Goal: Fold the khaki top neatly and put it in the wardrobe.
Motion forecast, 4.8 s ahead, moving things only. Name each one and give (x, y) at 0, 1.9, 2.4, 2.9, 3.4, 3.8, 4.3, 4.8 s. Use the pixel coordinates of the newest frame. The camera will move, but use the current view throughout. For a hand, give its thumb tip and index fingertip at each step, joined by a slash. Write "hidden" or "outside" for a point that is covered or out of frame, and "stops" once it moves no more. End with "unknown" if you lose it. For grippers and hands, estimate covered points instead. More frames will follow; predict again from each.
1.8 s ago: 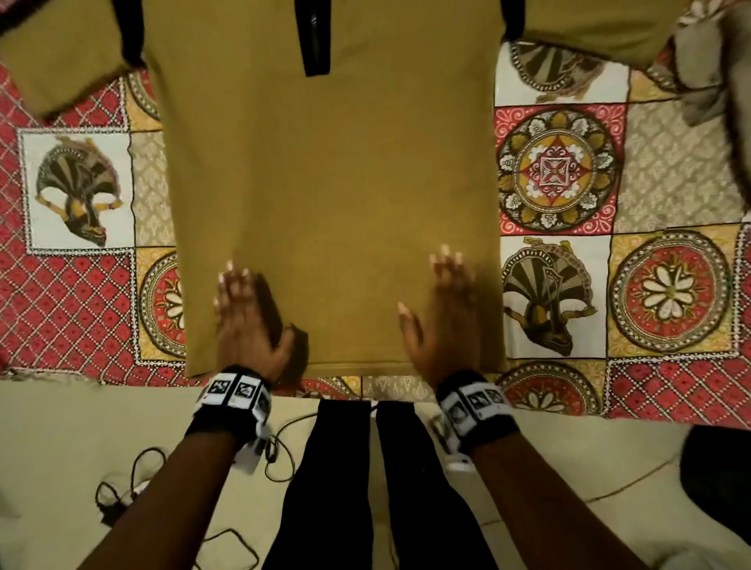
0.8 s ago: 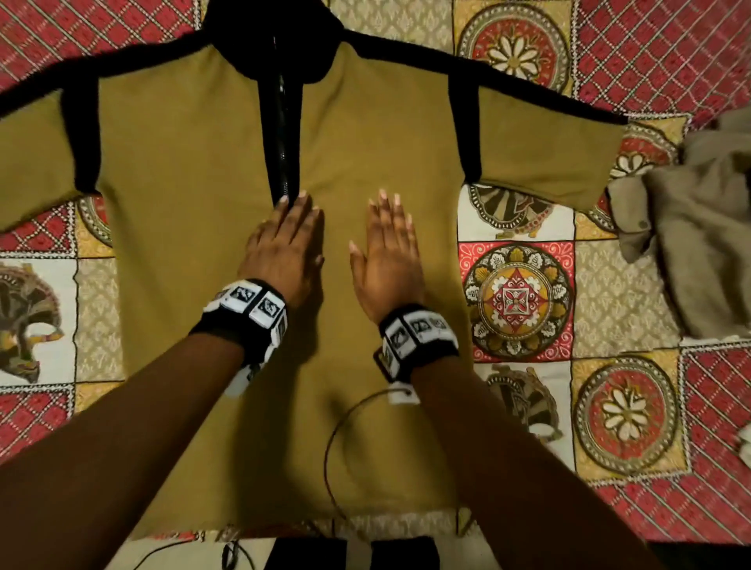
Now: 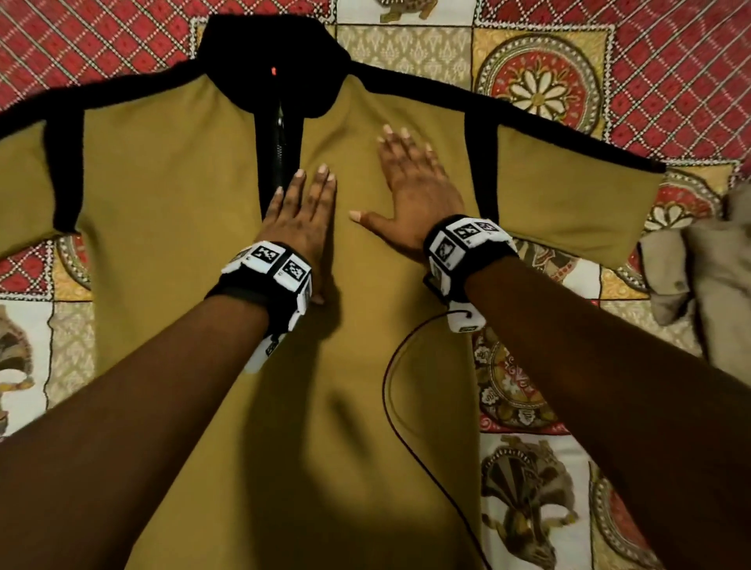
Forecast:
khaki top with black trim: (334, 306) (206, 331) (187, 330) (191, 322) (228, 288) (220, 294) (220, 309) (234, 305)
left hand: (322, 304)/(323, 175) outside/(221, 560) outside/(133, 568) outside/(137, 559) outside outside outside (124, 486)/(143, 448)
right hand: (359, 207)/(390, 138) outside outside outside (254, 321)/(270, 335) outside outside (200, 502)/(227, 481)

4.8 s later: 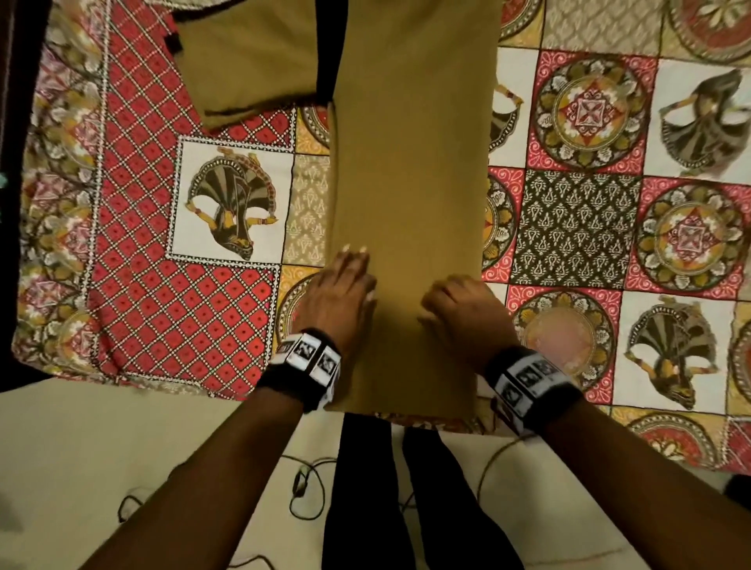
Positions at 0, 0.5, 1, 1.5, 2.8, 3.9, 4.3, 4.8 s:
khaki top with black trim: (408, 188) (408, 188) (408, 188) (408, 188) (418, 179) (425, 167) (412, 159) (412, 159)
left hand: (368, 292)/(372, 272) (345, 227)/(336, 188) (355, 53)/(358, 19) (359, 63)/outside (212, 58)/(205, 102) (451, 45)/(440, 26) (370, 53)/(380, 5) (379, 69)/outside
right hand: (425, 312)/(433, 306) (440, 237)/(479, 206) (384, 77)/(400, 16) (438, 55)/outside (333, 83)/outside (485, 145)/(540, 84) (399, 68)/outside (450, 83)/outside

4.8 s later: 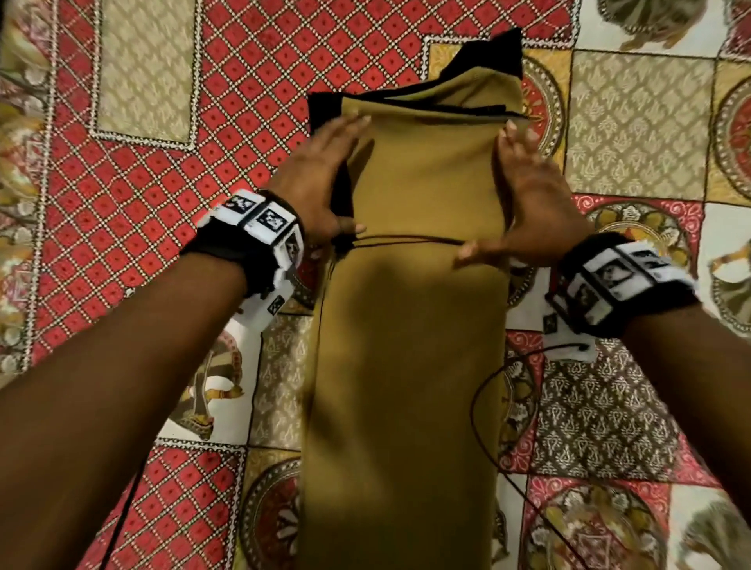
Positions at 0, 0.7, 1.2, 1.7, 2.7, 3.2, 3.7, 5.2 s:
khaki top with black trim: (408, 317) (412, 331) (406, 441) (410, 476) (407, 444) (411, 523) outside (403, 555)
left hand: (367, 224)/(358, 117) (329, 145)/(333, 111) (292, 434)/(303, 427) (354, 415)/(350, 364) (343, 343)/(297, 272) (306, 444)/(302, 431) outside (378, 553)/(316, 498)
right hand: (454, 250)/(505, 133) (540, 161)/(541, 127) (509, 451)/(496, 441) (454, 413)/(468, 358) (496, 339)/(514, 280) (549, 435)/(541, 393) outside (431, 551)/(486, 497)

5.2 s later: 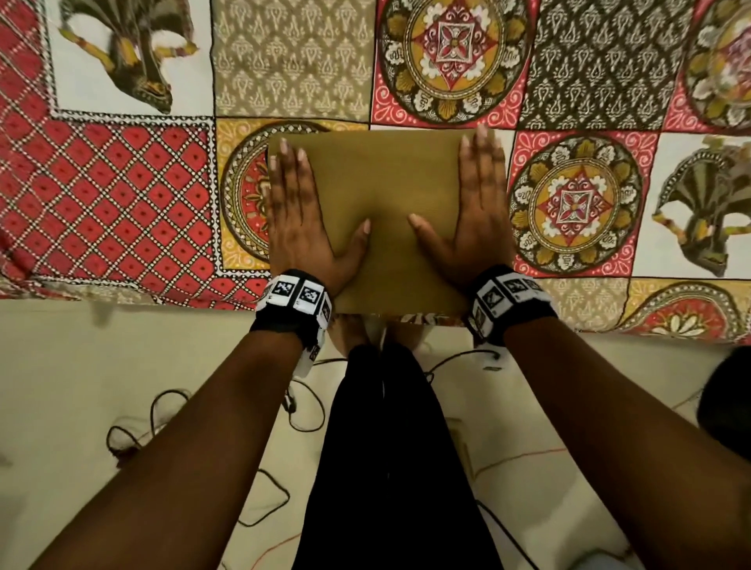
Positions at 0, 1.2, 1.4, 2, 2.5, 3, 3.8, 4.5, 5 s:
left hand: (364, 216)/(295, 159) (321, 214)/(326, 219) (281, 163)/(288, 193) unknown
right hand: (418, 209)/(473, 146) (435, 211)/(429, 215) (449, 176)/(437, 185) unknown

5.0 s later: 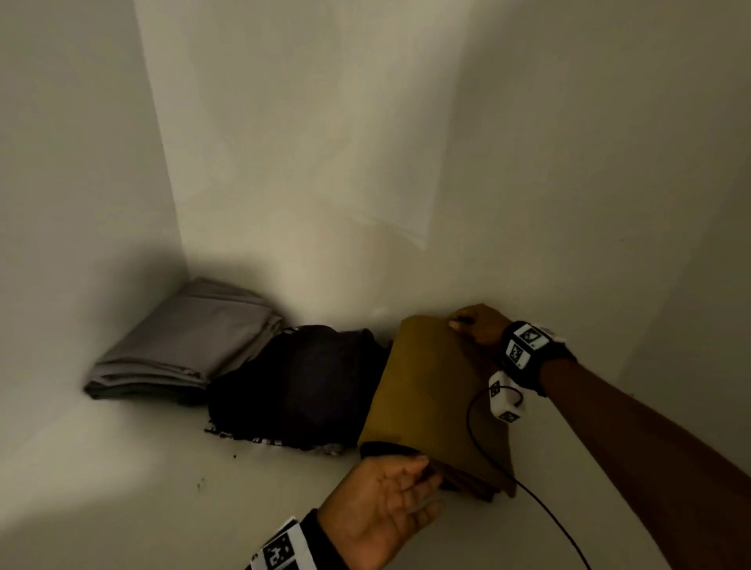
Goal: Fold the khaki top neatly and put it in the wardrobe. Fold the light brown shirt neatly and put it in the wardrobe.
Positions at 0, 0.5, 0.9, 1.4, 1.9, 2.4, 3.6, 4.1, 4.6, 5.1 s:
left hand: (443, 484)/(443, 463) (419, 415)/(419, 392) (426, 443)/(416, 396) (426, 500)/(426, 454) unknown
right hand: (449, 324)/(451, 329) (451, 453)/(457, 395) (452, 480)/(462, 399) (484, 519)/(518, 465) unknown

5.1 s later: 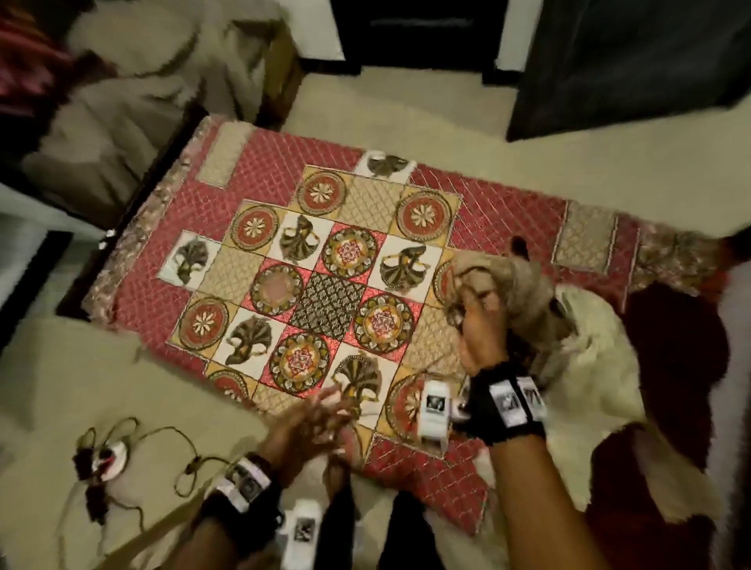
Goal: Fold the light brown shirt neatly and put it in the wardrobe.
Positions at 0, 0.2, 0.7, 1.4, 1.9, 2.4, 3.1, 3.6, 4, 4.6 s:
light brown shirt: (507, 300) (458, 225) (239, 26) (76, 134) (68, 214) (88, 219) outside outside outside (45, 191)
left hand: (331, 392)/(344, 390) (306, 333)/(353, 316) (38, 82)/(54, 22) outside outside outside outside unknown
right hand: (453, 285)/(447, 286) (356, 245)/(345, 225) outside outside/(35, 26) (36, 108)/(99, 124) (35, 226)/(36, 232) unknown

